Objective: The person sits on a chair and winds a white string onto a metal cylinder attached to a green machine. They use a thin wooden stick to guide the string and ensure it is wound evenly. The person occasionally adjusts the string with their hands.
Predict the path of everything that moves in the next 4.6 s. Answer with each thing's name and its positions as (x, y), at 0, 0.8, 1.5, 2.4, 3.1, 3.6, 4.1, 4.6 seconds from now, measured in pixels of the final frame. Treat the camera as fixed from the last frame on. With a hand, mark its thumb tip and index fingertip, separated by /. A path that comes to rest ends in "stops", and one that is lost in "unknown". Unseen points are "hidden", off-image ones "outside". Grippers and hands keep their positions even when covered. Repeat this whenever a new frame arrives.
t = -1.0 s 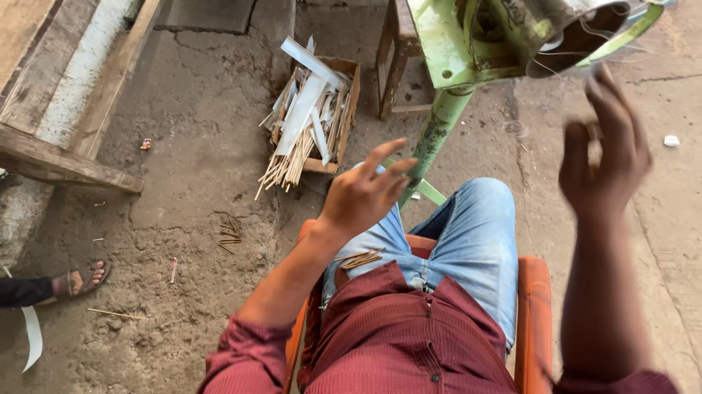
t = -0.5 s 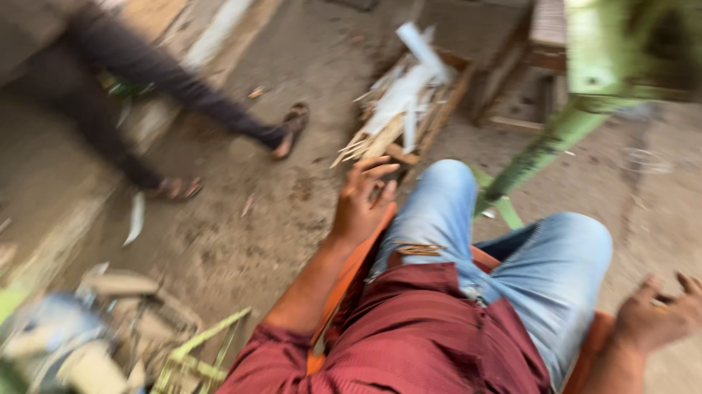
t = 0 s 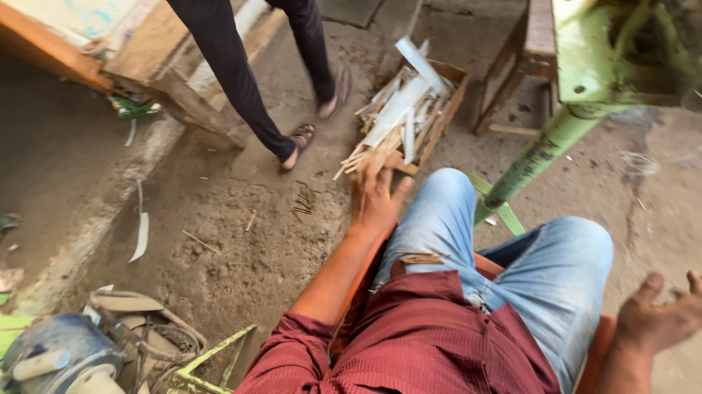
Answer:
left hand: (408, 185)/(397, 160) (442, 218)/(436, 170) (435, 207)/(423, 175) (386, 186)/(369, 155) (395, 196)/(378, 178) (425, 159)/(436, 145) (471, 106)/(481, 98) (467, 43)/(463, 35)
right hand: (661, 283)/(698, 287) outside (598, 296)/(646, 276) (611, 292)/(619, 305) (603, 295)/(606, 310) (695, 263)/(647, 243) (682, 252)/(629, 221) (656, 251)/(607, 227)

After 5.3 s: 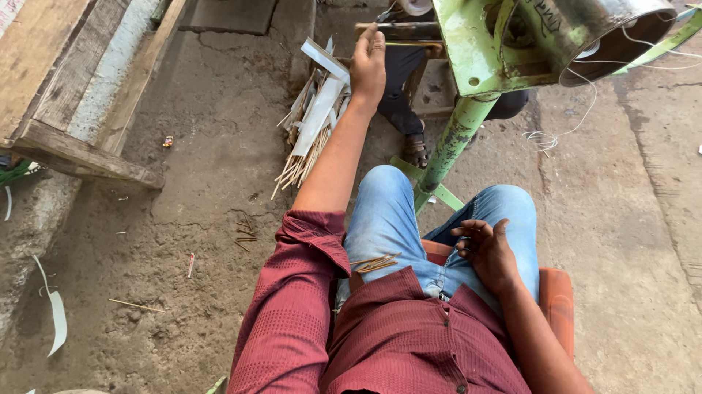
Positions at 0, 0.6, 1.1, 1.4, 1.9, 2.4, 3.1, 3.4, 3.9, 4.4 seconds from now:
white flat string: hidden hidden (412, 67) (384, 154) (452, 242) (641, 251) (637, 234) (574, 273) (559, 251) (644, 183)
left hand: (378, 36)/(374, 24) (372, 19)/(357, 1) (385, 75)/(394, 59) (419, 187)/(418, 189) (442, 271)/(439, 262) (538, 185)/(543, 148) (562, 246)/(556, 209) (504, 274)/(497, 271) (545, 259)/(528, 250) (572, 32)/outside
right hand: (509, 219)/(465, 225) (505, 219)/(462, 224) (502, 222)/(461, 228) (482, 233)/(460, 219) (492, 268)/(479, 243) (671, 290)/(662, 281) (609, 283)/(619, 270) (612, 262)/(627, 252) (553, 281)/(580, 261) (662, 203)/(666, 203)

